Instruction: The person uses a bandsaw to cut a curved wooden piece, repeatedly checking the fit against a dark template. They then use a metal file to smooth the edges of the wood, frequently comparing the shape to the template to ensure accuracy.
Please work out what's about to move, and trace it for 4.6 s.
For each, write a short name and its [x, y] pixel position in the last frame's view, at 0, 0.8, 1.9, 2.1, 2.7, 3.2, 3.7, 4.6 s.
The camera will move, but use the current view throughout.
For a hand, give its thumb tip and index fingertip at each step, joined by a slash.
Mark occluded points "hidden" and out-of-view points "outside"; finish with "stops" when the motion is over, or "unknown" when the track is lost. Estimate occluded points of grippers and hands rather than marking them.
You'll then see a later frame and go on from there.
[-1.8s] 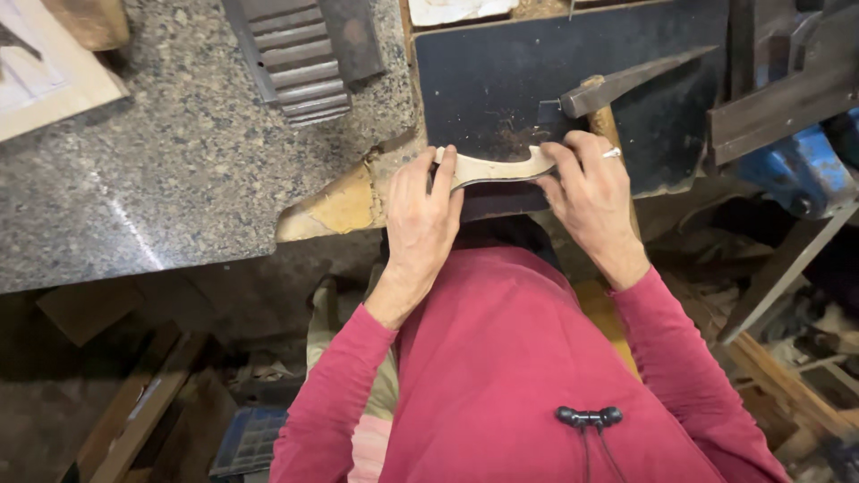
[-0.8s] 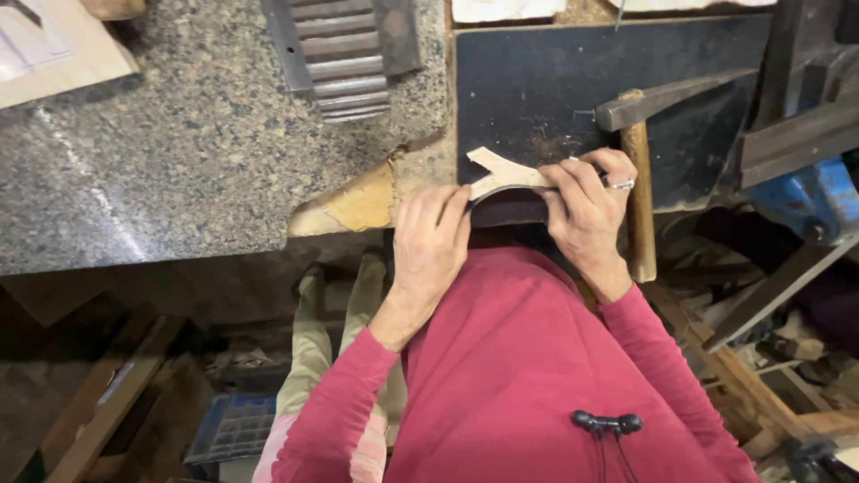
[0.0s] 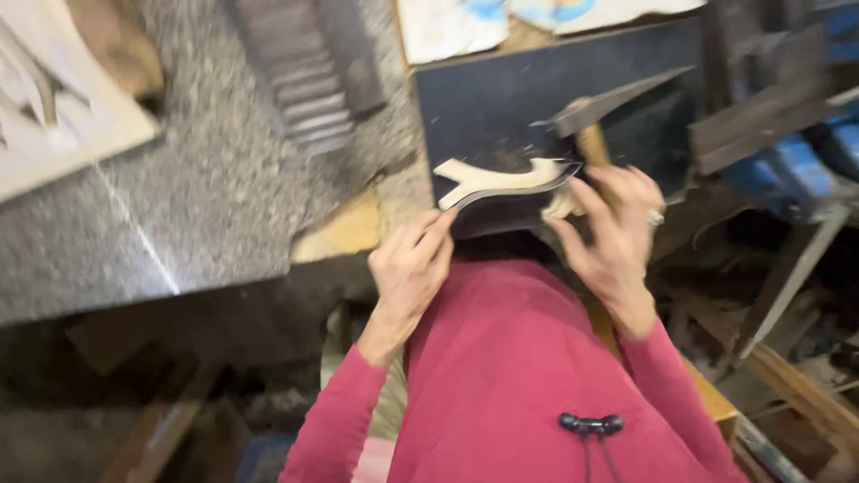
Y-shaped curved wooden piece: [499, 180] [499, 180] [499, 180] [499, 180] [499, 180] [499, 180] [499, 180] [527, 175]
bent dark steel strip: [494, 192] outside outside outside [580, 193] [573, 189] [565, 191] [542, 212]
long steel lever of the blue bender: [792, 282] [809, 312] [806, 290] [805, 290] outside stops
left hand: [442, 226]/[451, 206] outside outside outside [524, 227]/[534, 210] [513, 228]/[524, 221] [512, 238]/[522, 231] [472, 252]/[483, 244]
right hand: [550, 215]/[572, 183] [830, 384]/[839, 397] [815, 348]/[826, 357] [807, 343]/[819, 348] [722, 235]/[748, 212] [628, 189]/[660, 142] [624, 177]/[651, 126] [584, 211]/[592, 158]

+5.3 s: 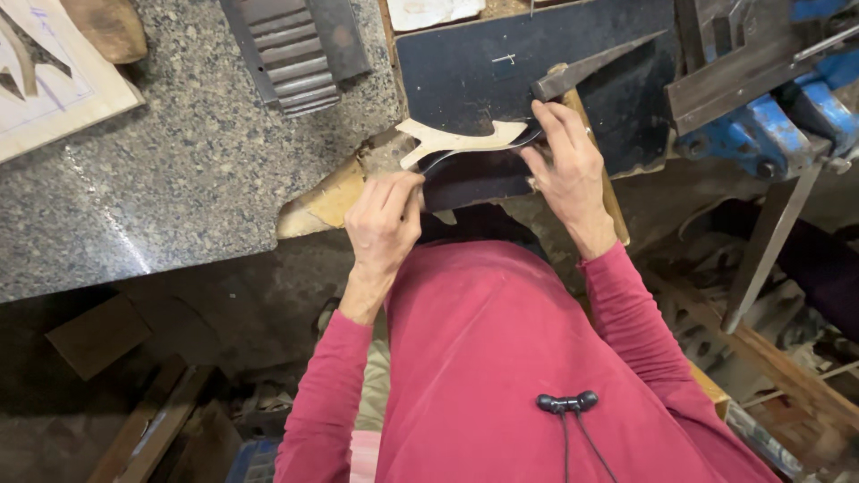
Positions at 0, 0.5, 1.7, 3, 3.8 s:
Y-shaped curved wooden piece: [463, 142] [470, 146] [478, 164] [482, 158] [474, 166]
bent dark steel strip: [463, 152] [467, 156] [476, 173] [476, 168] outside
long steel lever of the blue bender: [770, 248] [770, 248] [770, 248] [770, 248] [729, 265]
left hand: [413, 188]/[420, 180] [414, 191]/[407, 162] [450, 179]/[444, 155] [426, 208]/[430, 185] [825, 5]/outside
right hand: [526, 154]/[536, 108] [518, 156]/[522, 116] [520, 164]/[513, 152] [524, 161]/[515, 142] [714, 319]/[718, 331]

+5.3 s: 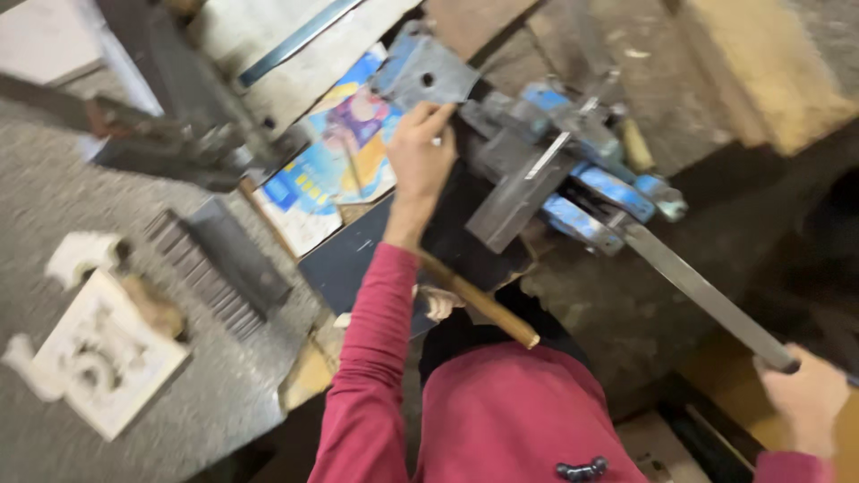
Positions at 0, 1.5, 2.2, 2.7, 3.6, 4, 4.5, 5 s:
Y-shaped curved wooden piece: [344, 321] [344, 321] [344, 321] [344, 321] [344, 321] [378, 323] [367, 328] [399, 300]
bent dark steel strip: [459, 107] [457, 83] [235, 300] [205, 343] [160, 355] [210, 341] [232, 307] [300, 292]
long steel lever of the blue bender: [709, 298] [683, 295] [481, 415] stops
left hand: [447, 123]/[452, 107] [438, 126]/[456, 112] [235, 357]/[212, 322] [214, 393]/[197, 365] [175, 402]/[156, 378] [213, 390]/[199, 361] [219, 365]/[222, 324] [285, 320]/[289, 298]
right hand: [768, 370]/[785, 372] [736, 362]/[751, 360] [402, 387]/[398, 371] outside outside [350, 349]/[335, 325] [345, 385]/[329, 350] [363, 304]/[365, 259]

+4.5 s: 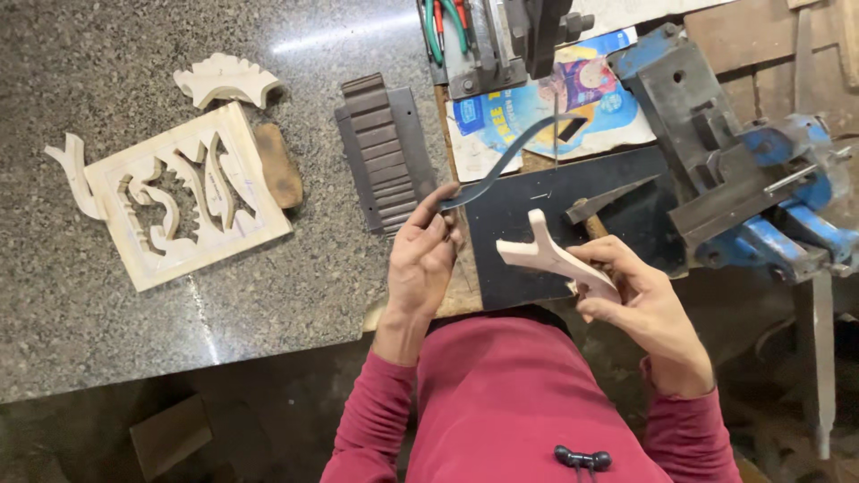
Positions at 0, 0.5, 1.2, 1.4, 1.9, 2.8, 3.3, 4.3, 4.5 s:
Y-shaped curved wooden piece: [561, 262] [533, 267] [539, 258] [540, 251] [550, 242] [558, 265] [560, 240] [571, 301] [577, 270]
bent dark steel strip: [494, 172] [467, 209] [503, 236] [526, 259] [538, 239] [544, 246] [548, 228] [521, 324] [554, 255]
left hand: [442, 224]/[449, 188] [441, 230]/[445, 212] [489, 240]/[488, 249] [508, 241]/[506, 236] [533, 253]/[527, 238] [538, 264]/[548, 234] [545, 265]/[548, 232] [549, 279]/[574, 281] [536, 268]/[555, 300]
right hand: [582, 293]/[574, 254] [540, 244]/[554, 205] [536, 251]/[550, 225] [538, 246]/[550, 224] [556, 233]/[559, 220] [555, 261]/[576, 231] [552, 238]/[574, 212] [583, 280]/[569, 253] [569, 291]/[560, 257]

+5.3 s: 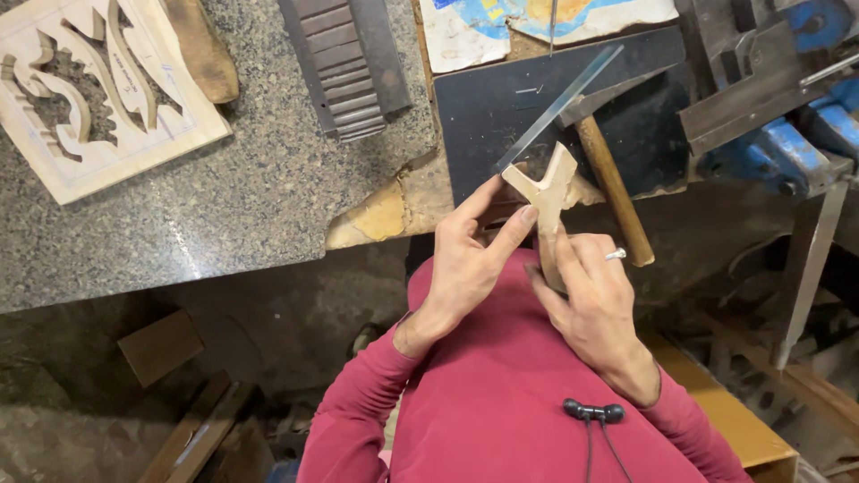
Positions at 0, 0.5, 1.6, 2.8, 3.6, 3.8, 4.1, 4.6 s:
Y-shaped curved wooden piece: [549, 217] [558, 219] [569, 228] [561, 238] [556, 229] [554, 237] [550, 237] [547, 237]
bent dark steel strip: [505, 166] [506, 168] [519, 186] [509, 190] [485, 194] [481, 212] [472, 215] [472, 214]
left hand: [528, 213]/[522, 172] [538, 216]/[521, 162] [527, 208]/[534, 163] [498, 193]/[528, 185] [482, 202]/[502, 191] [526, 233]/[508, 203] [530, 237]/[499, 209] [519, 229]/[499, 205]
right hand: [530, 270]/[549, 226] [539, 271]/[559, 229] [548, 254]/[570, 259] [544, 257]/[559, 262] [576, 274]/[582, 252] [580, 272]/[583, 254] [579, 269]/[578, 254] [574, 271]/[574, 254]

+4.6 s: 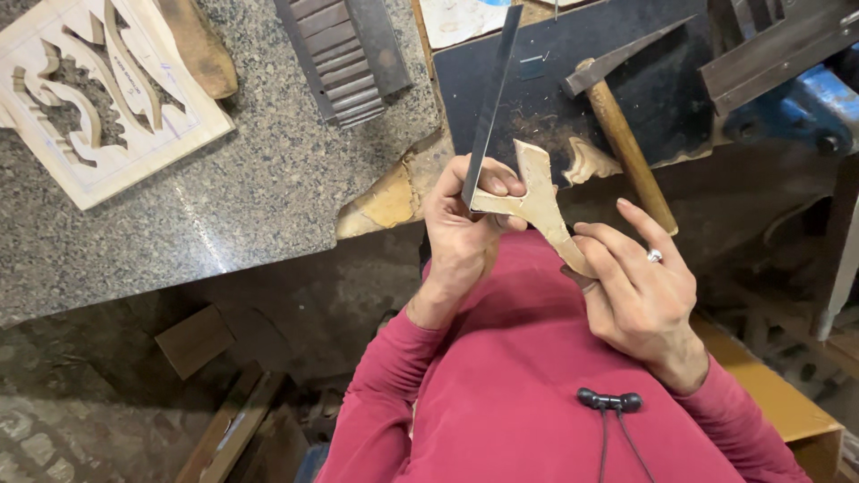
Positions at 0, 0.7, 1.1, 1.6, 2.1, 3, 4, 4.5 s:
Y-shaped curved wooden piece: [546, 219] [537, 221] [527, 221] [508, 220] [530, 162] [537, 201] stops
bent dark steel strip: [468, 199] [459, 207] [462, 202] [471, 194] [455, 132] hidden hidden hidden
left hand: [519, 212]/[496, 188] [526, 226]/[491, 192] [526, 215]/[492, 191] [530, 214]/[503, 179] [479, 156]/[466, 128] unknown
right hand: [579, 253]/[578, 235] [564, 262]/[578, 238] [564, 258]/[579, 239] [549, 260]/[571, 238] [528, 220]/[534, 199] [691, 157]/[686, 134] unknown

